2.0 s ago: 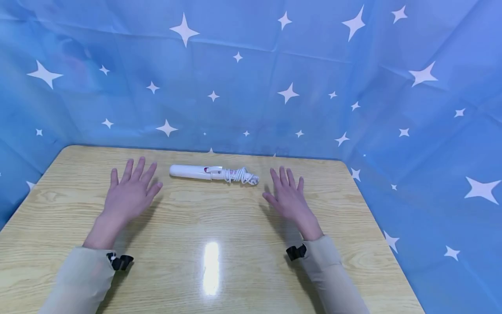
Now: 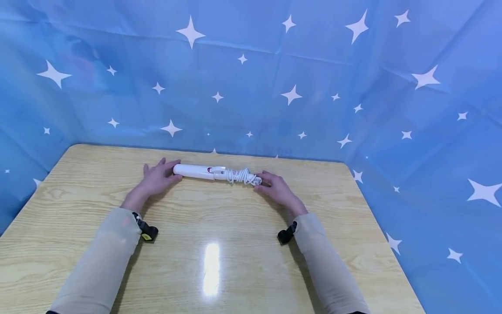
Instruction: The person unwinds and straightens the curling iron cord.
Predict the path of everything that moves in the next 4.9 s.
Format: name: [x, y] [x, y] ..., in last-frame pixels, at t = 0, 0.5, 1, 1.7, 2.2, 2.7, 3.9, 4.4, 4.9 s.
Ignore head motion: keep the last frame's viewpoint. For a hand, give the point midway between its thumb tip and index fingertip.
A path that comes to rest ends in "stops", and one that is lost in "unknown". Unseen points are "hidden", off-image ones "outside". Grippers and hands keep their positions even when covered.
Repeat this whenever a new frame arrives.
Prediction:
right hand: [261, 181] [261, 184] [264, 184] [272, 178] [271, 179] [273, 177] [272, 184] [274, 181] [279, 174]

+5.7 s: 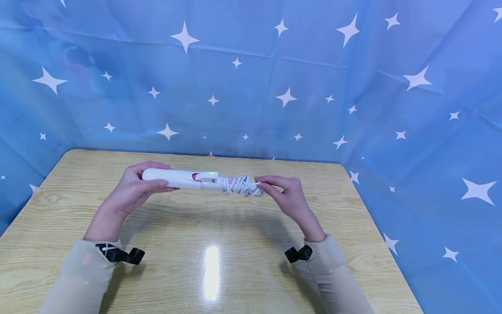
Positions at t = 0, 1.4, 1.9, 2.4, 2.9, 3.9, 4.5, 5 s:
white curling iron with power cord: [205, 181] [193, 171] [198, 174] [199, 176] [189, 173] [186, 172] [174, 166] [178, 169]
left hand: [175, 177] [162, 170] [166, 173] [167, 174] [156, 172] [154, 172] [141, 169] [145, 170]
right hand: [265, 184] [288, 188] [274, 195] [270, 188] [290, 189] [279, 203] [294, 197] [290, 197]

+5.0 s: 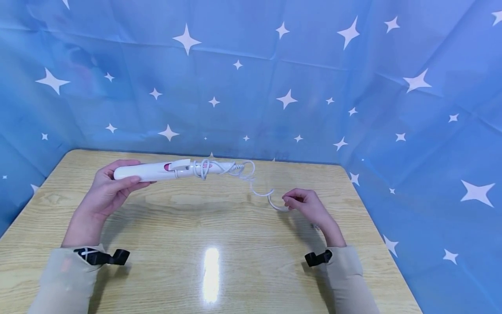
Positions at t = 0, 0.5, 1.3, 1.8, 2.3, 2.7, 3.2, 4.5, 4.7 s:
right hand: [290, 198] [275, 180] [262, 188] [282, 190] [286, 190] [285, 175] [269, 166] [279, 188] [283, 189]

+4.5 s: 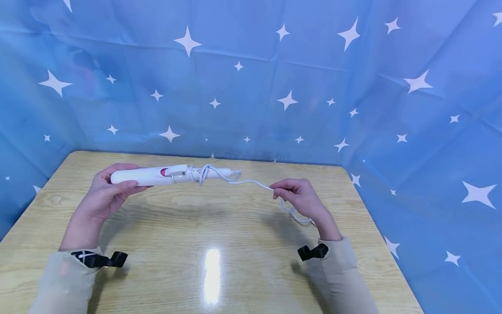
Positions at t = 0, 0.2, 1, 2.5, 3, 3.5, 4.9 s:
right hand: [279, 189] [283, 191] [287, 191] [257, 182] [274, 186] [281, 185] [251, 190]

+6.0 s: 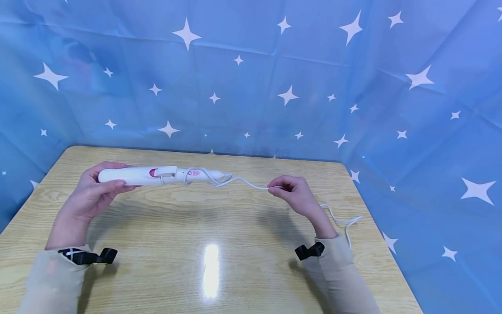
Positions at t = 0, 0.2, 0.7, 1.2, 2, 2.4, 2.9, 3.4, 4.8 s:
white curling iron with power cord: [166, 176] [166, 175] [170, 176] [174, 177] [174, 177] [176, 177] [173, 177] stops
left hand: [131, 176] [130, 174] [135, 174] [139, 176] [138, 174] [141, 173] [139, 174] [138, 176] [136, 178]
right hand: [275, 189] [279, 190] [282, 190] [270, 195] [246, 192] [236, 190] [240, 191] [246, 193] [276, 187]

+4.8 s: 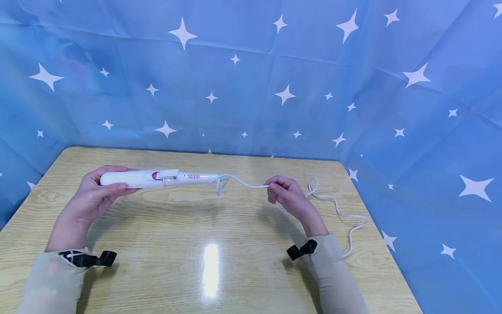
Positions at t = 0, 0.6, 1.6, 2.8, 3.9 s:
white curling iron with power cord: [168, 179] [172, 181] [172, 181] [138, 175] [109, 180]
left hand: [133, 178] [138, 180] [139, 179] [100, 178] [69, 176]
right hand: [274, 186] [254, 190] [244, 205] [282, 190] [272, 193]

